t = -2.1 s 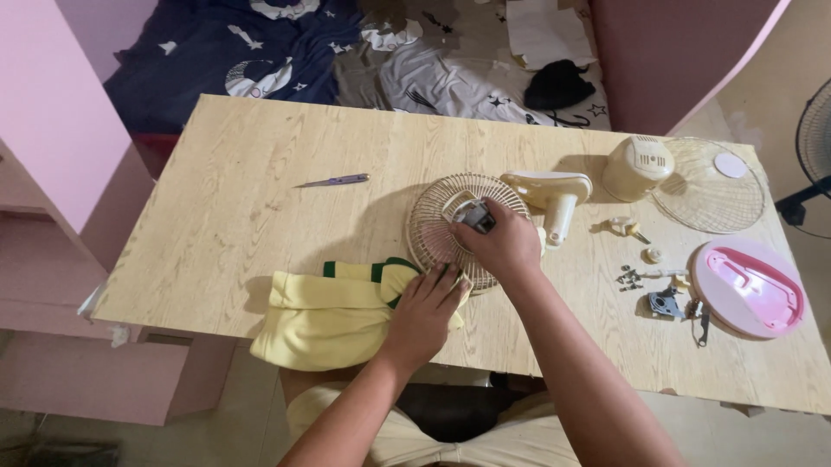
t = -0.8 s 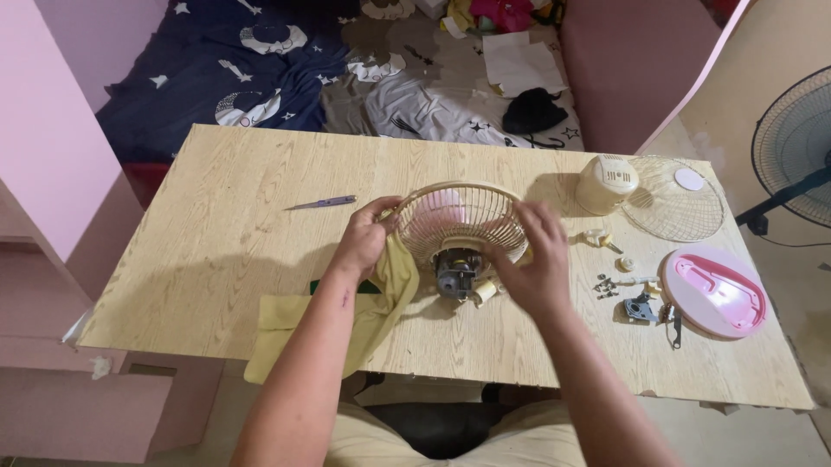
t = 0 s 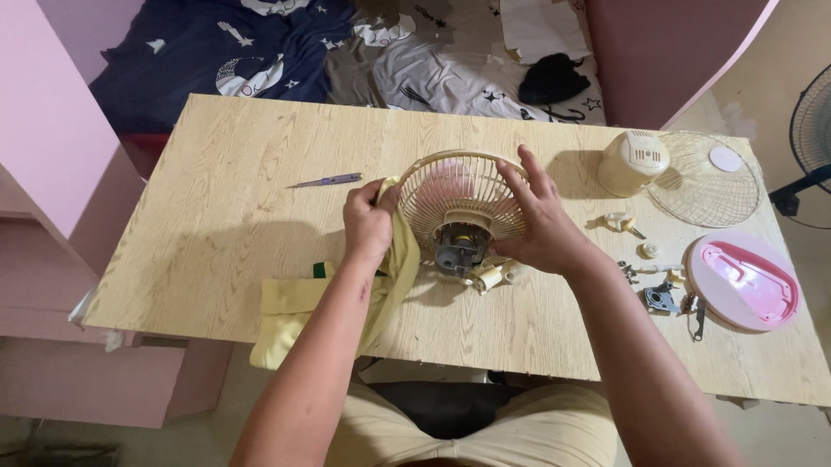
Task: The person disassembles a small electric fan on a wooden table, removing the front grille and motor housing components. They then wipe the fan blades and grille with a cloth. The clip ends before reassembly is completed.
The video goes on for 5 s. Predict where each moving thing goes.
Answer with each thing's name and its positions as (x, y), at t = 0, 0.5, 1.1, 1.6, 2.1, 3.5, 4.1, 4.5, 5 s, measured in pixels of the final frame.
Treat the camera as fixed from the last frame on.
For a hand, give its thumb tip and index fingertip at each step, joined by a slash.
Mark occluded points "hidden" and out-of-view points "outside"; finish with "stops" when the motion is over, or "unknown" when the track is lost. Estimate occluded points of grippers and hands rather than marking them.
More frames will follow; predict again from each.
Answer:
yellow cloth with green trim: (351, 296) (335, 305) (333, 307) (357, 304) (355, 314) (367, 300) (365, 304) (339, 305) (357, 311)
left hand: (398, 187)/(394, 185) (457, 282)/(448, 250) (447, 274)/(443, 268) (453, 277)/(466, 246) (441, 267)/(427, 265) (463, 266)/(474, 230) (466, 298)/(470, 265) (377, 224)/(370, 214) (442, 247)/(440, 225)
right hand: (493, 253)/(499, 162) (487, 260)/(496, 173) (481, 258)/(487, 172) (480, 251)/(495, 168) (476, 262)/(484, 176) (492, 204)/(495, 160) (493, 210)/(491, 167) (497, 211)/(498, 171) (500, 211)/(503, 171)

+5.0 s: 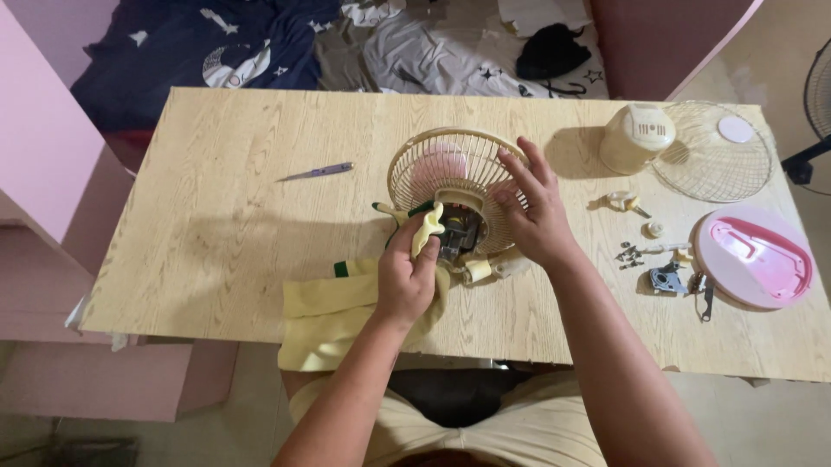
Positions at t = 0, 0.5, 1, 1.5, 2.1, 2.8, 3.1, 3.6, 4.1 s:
left hand: (437, 237)/(435, 214) (383, 222)/(396, 214) (458, 255)/(428, 219) (409, 205)/(413, 200) (407, 228)/(418, 225) (462, 252)/(437, 224) (411, 212)/(422, 208) (469, 244)/(430, 203) (434, 211)/(423, 215)
right hand: (497, 196)/(499, 153) (485, 214)/(498, 149) (484, 207)/(494, 150) (482, 205)/(487, 149) (481, 204)/(484, 151) (480, 203)/(485, 152) (485, 198)/(493, 147) stops

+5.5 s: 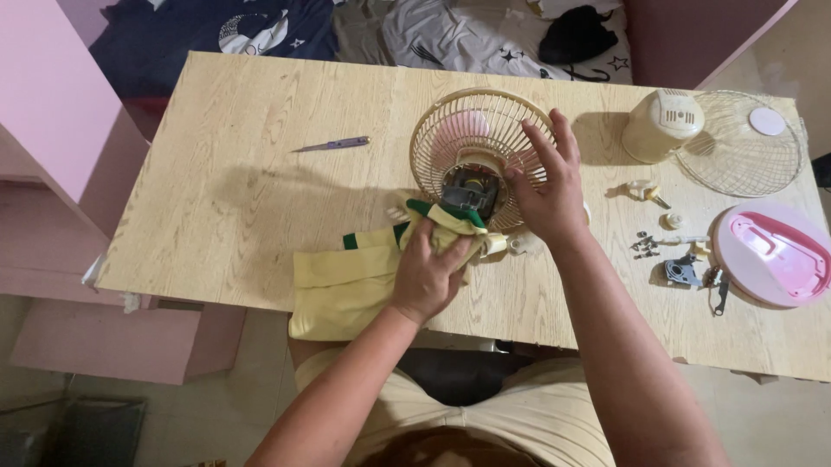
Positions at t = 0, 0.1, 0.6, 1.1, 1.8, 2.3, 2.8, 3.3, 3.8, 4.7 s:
left hand: (471, 257)/(479, 232) (466, 255)/(477, 227) (419, 220)/(418, 195) (452, 221)/(452, 198) (454, 212)/(449, 208) (472, 223)/(460, 215) (433, 220)/(423, 203) (473, 222)/(459, 211) (448, 220)/(440, 207) (425, 207)/(419, 196)
right hand: (509, 173)/(526, 125) (510, 173)/(525, 126) (512, 170)/(527, 123) (506, 173)/(519, 125) (515, 165)/(532, 122) (514, 168)/(532, 129) (507, 155)/(523, 117) (509, 137)/(520, 105) (502, 137)/(519, 105) (494, 192)/(506, 154)

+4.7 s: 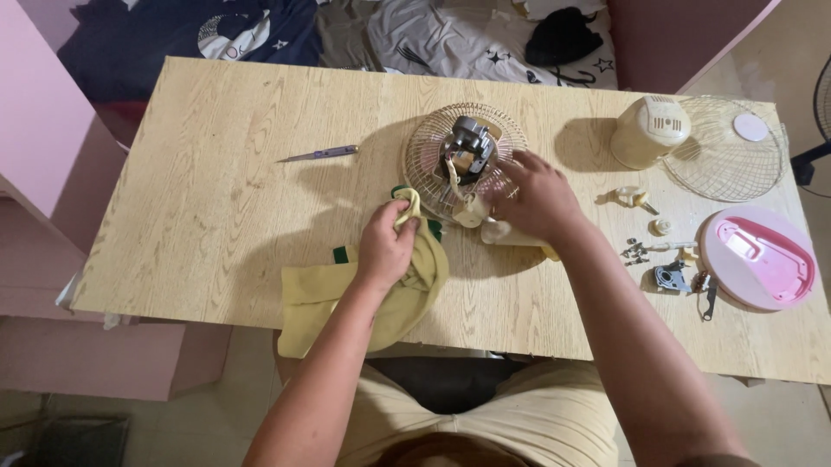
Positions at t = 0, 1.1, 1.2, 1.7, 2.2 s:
yellow cloth with green trim: (357, 288) (342, 277) (344, 268) (343, 275) (347, 277)
cream plastic fan stand: (515, 233) (504, 256) (500, 258) (491, 266) (491, 262)
left hand: (415, 215)/(409, 204) (426, 211)/(440, 200) (433, 220)/(443, 207) (423, 231)/(423, 218) (459, 278)/(469, 240)
right hand: (484, 199)/(496, 160) (513, 220)/(508, 202) (519, 225)/(514, 205) (505, 276)/(526, 246) (491, 284)/(519, 245)

